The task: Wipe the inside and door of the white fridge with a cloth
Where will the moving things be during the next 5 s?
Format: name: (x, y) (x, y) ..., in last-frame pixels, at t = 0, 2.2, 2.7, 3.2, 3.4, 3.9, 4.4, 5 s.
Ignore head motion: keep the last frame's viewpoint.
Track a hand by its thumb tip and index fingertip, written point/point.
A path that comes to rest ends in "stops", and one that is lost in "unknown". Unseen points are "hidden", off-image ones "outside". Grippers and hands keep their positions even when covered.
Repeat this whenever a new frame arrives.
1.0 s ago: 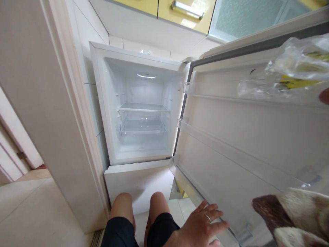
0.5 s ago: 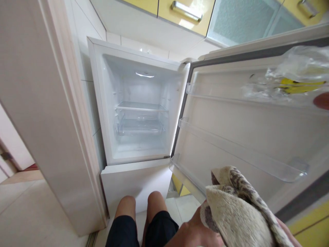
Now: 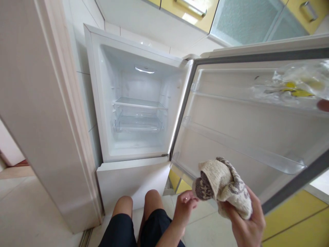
beige patterned cloth: (224, 187) (159, 150) (171, 154) (170, 156) (168, 159) (170, 173) (182, 175) (242, 221)
white fridge door: (242, 130) (242, 130) (240, 127) (239, 125) (241, 126) (242, 127) (240, 124) (234, 121)
left hand: (198, 200)/(198, 196) (161, 154)/(150, 148) (173, 153)/(169, 150) (176, 153)/(170, 149) (171, 152)/(170, 153) (167, 167)/(169, 167) (187, 182)/(177, 174) (250, 238)/(230, 210)

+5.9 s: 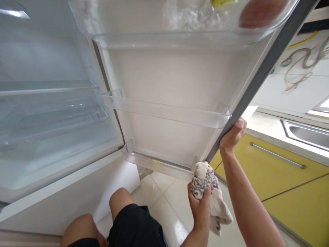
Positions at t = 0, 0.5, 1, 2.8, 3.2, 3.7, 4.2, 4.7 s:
beige patterned cloth: (210, 191) (189, 199) (110, 174) (159, 178) (107, 136) (150, 150) (181, 164) (178, 149)
white fridge door: (172, 86) (176, 89) (179, 94) (178, 94) (178, 94) (178, 94) (177, 94) (177, 92)
left hand: (208, 185)/(197, 180) (182, 191)/(175, 188) (110, 171)/(107, 170) (154, 179)/(152, 173) (120, 141)/(112, 140) (149, 155)/(150, 152) (177, 167)/(177, 164) (174, 149)/(174, 143)

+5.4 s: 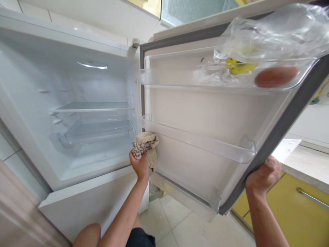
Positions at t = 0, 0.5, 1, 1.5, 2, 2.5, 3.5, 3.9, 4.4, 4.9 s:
beige patterned cloth: (146, 148) (196, 169) (165, 168) (135, 167) (144, 174) (171, 195) (164, 212) (137, 175) (139, 184) (127, 192)
white fridge door: (202, 122) (201, 123) (199, 122) (197, 123) (194, 124) (196, 123) (187, 123) (187, 125) (189, 124) (177, 131)
left hand: (145, 151)/(138, 149) (194, 169)/(187, 161) unknown
right hand: (273, 160)/(261, 162) (274, 161)/(261, 159) (274, 160)/(260, 159) (273, 161)/(260, 159) (274, 161)/(260, 160) (275, 161)/(261, 159) (274, 161)/(261, 160) (273, 160)/(263, 161) (271, 160)/(263, 159) (253, 168)/(261, 173)

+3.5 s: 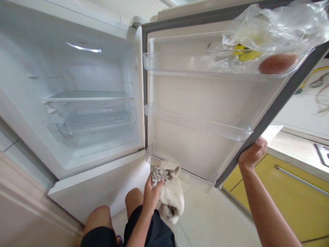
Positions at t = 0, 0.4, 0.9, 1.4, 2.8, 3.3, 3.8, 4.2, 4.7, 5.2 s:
beige patterned cloth: (169, 188) (141, 161) (143, 169) (134, 175) (163, 183) (180, 183) (299, 147) (246, 130) (188, 120) (157, 117)
white fridge door: (200, 105) (199, 107) (199, 107) (191, 112) (191, 112) (191, 112) (199, 109) (198, 112) (191, 100) (190, 101)
left hand: (162, 179)/(159, 173) (135, 163)/(133, 156) (141, 168)/(141, 162) (130, 172)/(125, 171) unknown
right hand: (262, 141)/(252, 141) (261, 141)/(253, 142) (260, 141)/(253, 141) (245, 147)/(251, 152) (165, 174)/(169, 173) (183, 177)/(187, 172) (302, 149)/(318, 140) (244, 136)/(274, 119) (183, 121)/(187, 108) (155, 117)/(155, 106)

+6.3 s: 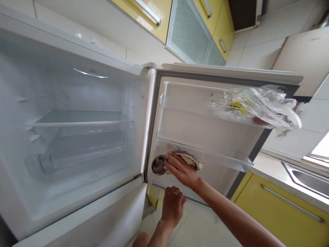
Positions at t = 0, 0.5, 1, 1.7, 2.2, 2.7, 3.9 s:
beige patterned cloth: (175, 162) (230, 180) (306, 181) (227, 150) (173, 137) (178, 126) (271, 159)
white fridge door: (203, 139) (200, 137) (199, 139) (201, 144) (206, 145) (206, 147) (201, 154)
right hand: (171, 166)/(165, 163) (232, 184)/(223, 178) (293, 175)/(328, 179) (218, 147)/(210, 145) (170, 133)/(163, 131) (167, 130)/(164, 128) (294, 164)/(288, 155)

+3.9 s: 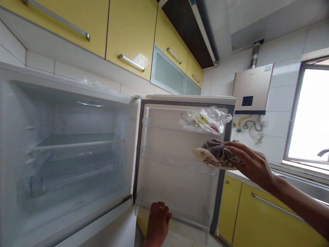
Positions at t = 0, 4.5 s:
beige patterned cloth: (217, 155) (137, 121)
left hand: (166, 213)/(168, 214) (143, 123)/(130, 110)
right hand: (231, 157)/(222, 150) (235, 140)/(227, 139)

